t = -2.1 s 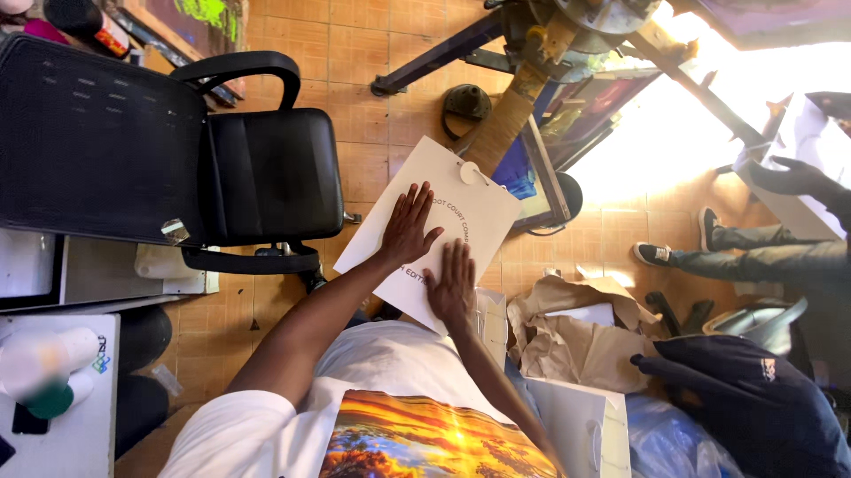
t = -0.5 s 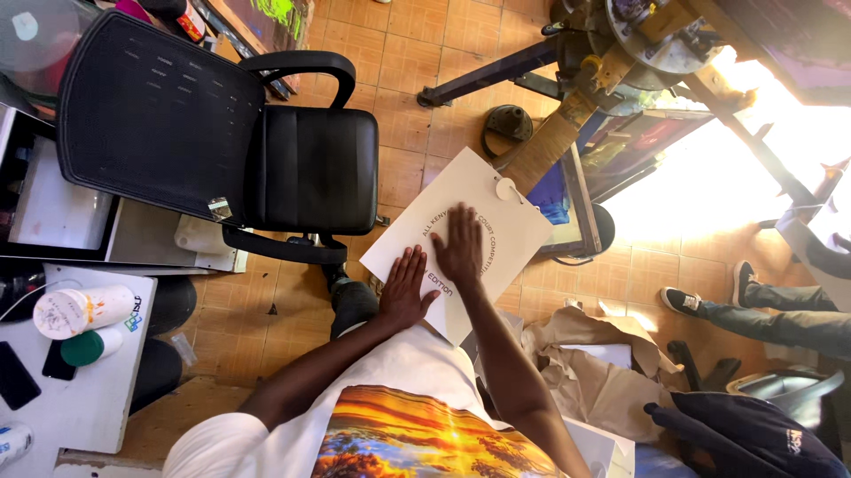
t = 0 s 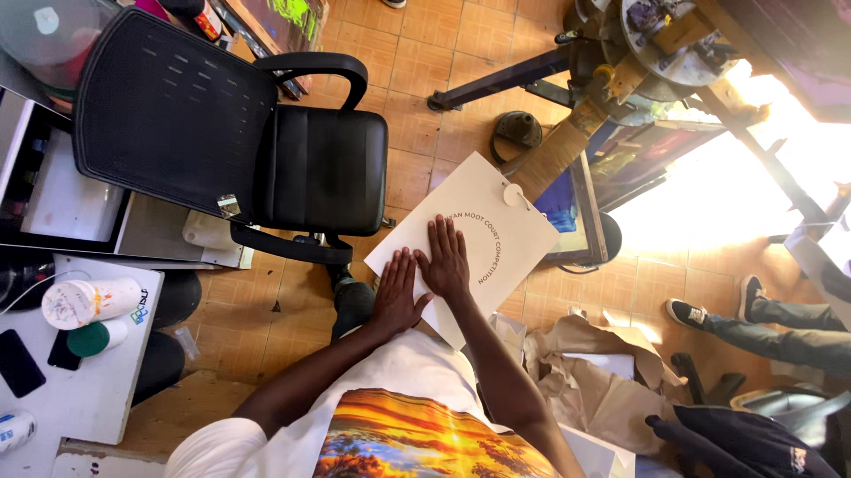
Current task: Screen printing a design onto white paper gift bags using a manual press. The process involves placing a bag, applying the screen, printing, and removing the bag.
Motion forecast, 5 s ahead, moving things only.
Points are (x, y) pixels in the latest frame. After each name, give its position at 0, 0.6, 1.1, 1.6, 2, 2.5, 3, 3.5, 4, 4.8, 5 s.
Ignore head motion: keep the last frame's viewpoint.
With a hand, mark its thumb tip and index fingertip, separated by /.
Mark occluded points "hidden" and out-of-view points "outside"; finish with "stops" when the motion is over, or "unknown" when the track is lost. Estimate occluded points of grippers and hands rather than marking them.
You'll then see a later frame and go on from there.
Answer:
left hand: (436, 295)/(415, 257) (454, 262)/(437, 224) (473, 242)/(465, 205) (465, 260)/(457, 222) (458, 273)/(448, 235) (437, 282)/(424, 246) (446, 257)/(438, 224) (472, 241)/(467, 206) (460, 252)/(457, 216) (444, 279)/(433, 236) (443, 272)/(428, 235)
right hand: (413, 251)/(430, 221) (461, 255)/(491, 238) (464, 257)/(496, 246) (468, 245)/(500, 229) (452, 234)/(482, 212) (420, 232)/(445, 205) (420, 270)/(443, 240) (452, 261)/(476, 241) (454, 251)/(487, 231) (434, 238)/(452, 214) (447, 244)/(469, 222)

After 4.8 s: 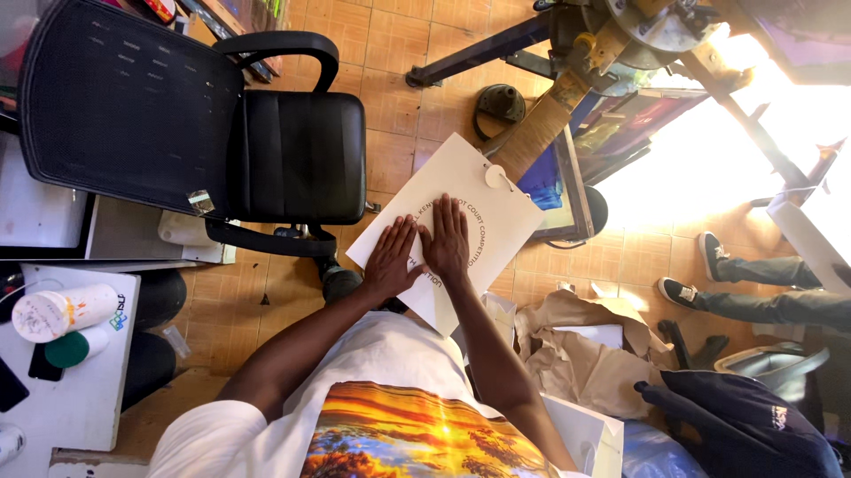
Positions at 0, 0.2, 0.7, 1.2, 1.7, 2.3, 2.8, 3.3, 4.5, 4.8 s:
white printed paper gift bag: (445, 232) (445, 232) (445, 232) (445, 232) (445, 232) (445, 232) (445, 232) (446, 233) (426, 220) (424, 217)
left hand: (430, 267)/(417, 224) (429, 261)/(412, 224) (451, 244)/(441, 207) (466, 228)/(461, 191) (449, 245)/(440, 208) (424, 234)/(418, 207) (410, 222)/(413, 207) (431, 245)/(424, 215) (449, 227)/(443, 191) (434, 208)/(419, 174)
right hand: (418, 226)/(435, 200) (431, 232)/(454, 208) (449, 235)/(475, 217) (448, 241)/(476, 221) (433, 258)/(458, 232) (393, 268)/(397, 227) (373, 273)/(381, 237) (420, 255)/(442, 221) (431, 242)/(458, 218) (430, 232)/(460, 210)

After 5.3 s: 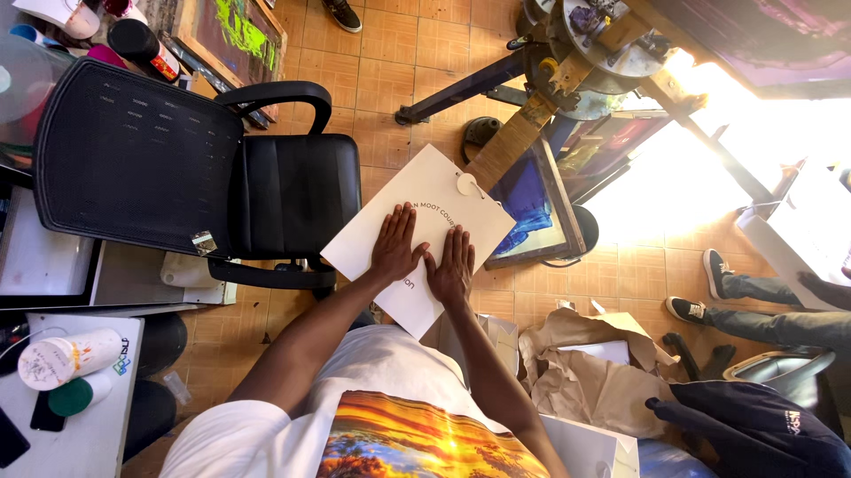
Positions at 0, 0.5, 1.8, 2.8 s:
white printed paper gift bag: (419, 240) (403, 228) (384, 207) (382, 204)
left hand: (429, 244)/(415, 213) (416, 252)/(398, 222) (393, 235)/(365, 209) (392, 226)/(364, 201)
right hand: (424, 252)/(451, 230) (413, 261)/(436, 235) (410, 268)/(419, 246) (396, 250)/(411, 222)

